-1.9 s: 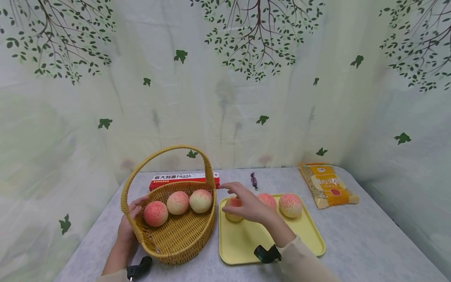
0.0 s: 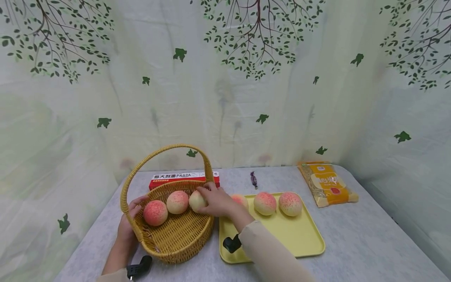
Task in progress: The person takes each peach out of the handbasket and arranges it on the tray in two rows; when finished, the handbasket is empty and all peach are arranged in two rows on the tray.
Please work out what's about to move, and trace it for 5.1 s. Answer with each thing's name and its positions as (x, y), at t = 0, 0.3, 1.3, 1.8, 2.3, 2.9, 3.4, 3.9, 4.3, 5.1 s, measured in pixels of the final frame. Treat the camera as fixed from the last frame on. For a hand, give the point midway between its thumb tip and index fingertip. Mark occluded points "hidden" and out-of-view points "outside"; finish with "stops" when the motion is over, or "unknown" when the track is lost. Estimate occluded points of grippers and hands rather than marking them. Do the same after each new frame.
pink and cream peach: (199, 201) (199, 201) (199, 206) (201, 203) (201, 199) (204, 202) (211, 204) (223, 212) (229, 223) (236, 232)
right hand: (190, 198) (191, 200) (191, 204) (193, 199) (194, 196) (196, 198) (203, 200) (214, 209) (220, 218) (226, 228)

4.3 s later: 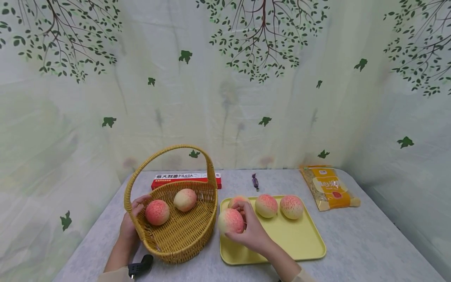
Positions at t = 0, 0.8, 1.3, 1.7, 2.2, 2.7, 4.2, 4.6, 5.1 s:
pink and cream peach: (231, 223) (238, 233) (242, 234) (242, 237) stops
right hand: (222, 218) (228, 229) (230, 231) (229, 235) (229, 232) (229, 231) (230, 216) (222, 210) (212, 209)

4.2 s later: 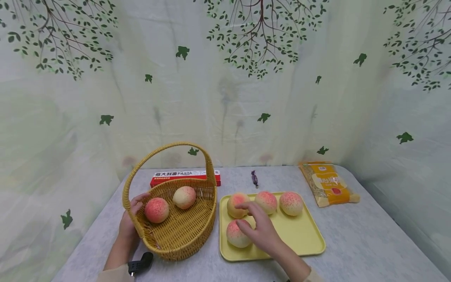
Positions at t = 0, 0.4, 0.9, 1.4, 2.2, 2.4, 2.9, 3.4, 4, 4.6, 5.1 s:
right hand: (229, 213) (221, 207) (210, 207) (200, 206) (184, 202) (182, 200) (179, 196) (174, 194) (175, 197) (178, 198) (178, 202)

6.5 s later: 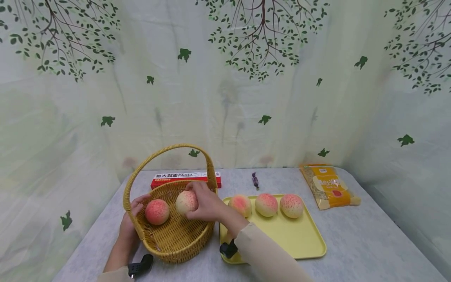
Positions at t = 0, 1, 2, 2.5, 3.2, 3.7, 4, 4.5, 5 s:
pink and cream peach: (187, 203) (195, 206) (226, 206) (240, 209) (261, 217) (269, 221) (272, 223) (272, 226) (272, 227)
right hand: (180, 202) (186, 204) (216, 204) (229, 206) (251, 213) (259, 216) (260, 218) (261, 223) (261, 224)

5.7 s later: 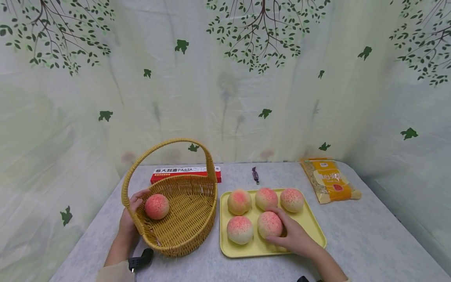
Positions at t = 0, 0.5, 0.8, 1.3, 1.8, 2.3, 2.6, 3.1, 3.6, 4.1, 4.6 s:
right hand: (258, 221) (262, 222) (262, 222) (260, 224) (261, 224) (262, 223) (262, 220) (261, 213) (253, 205) (239, 203) (225, 206)

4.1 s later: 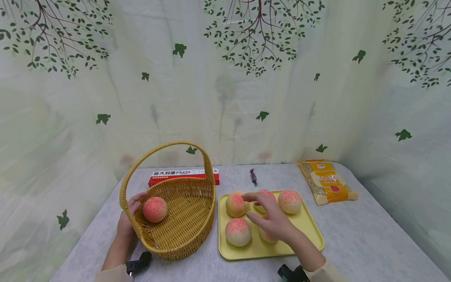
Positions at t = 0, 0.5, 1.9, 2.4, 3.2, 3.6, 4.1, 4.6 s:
right hand: (237, 205) (224, 208) (189, 216) (177, 213) (164, 209) (160, 208) (155, 207) (153, 208)

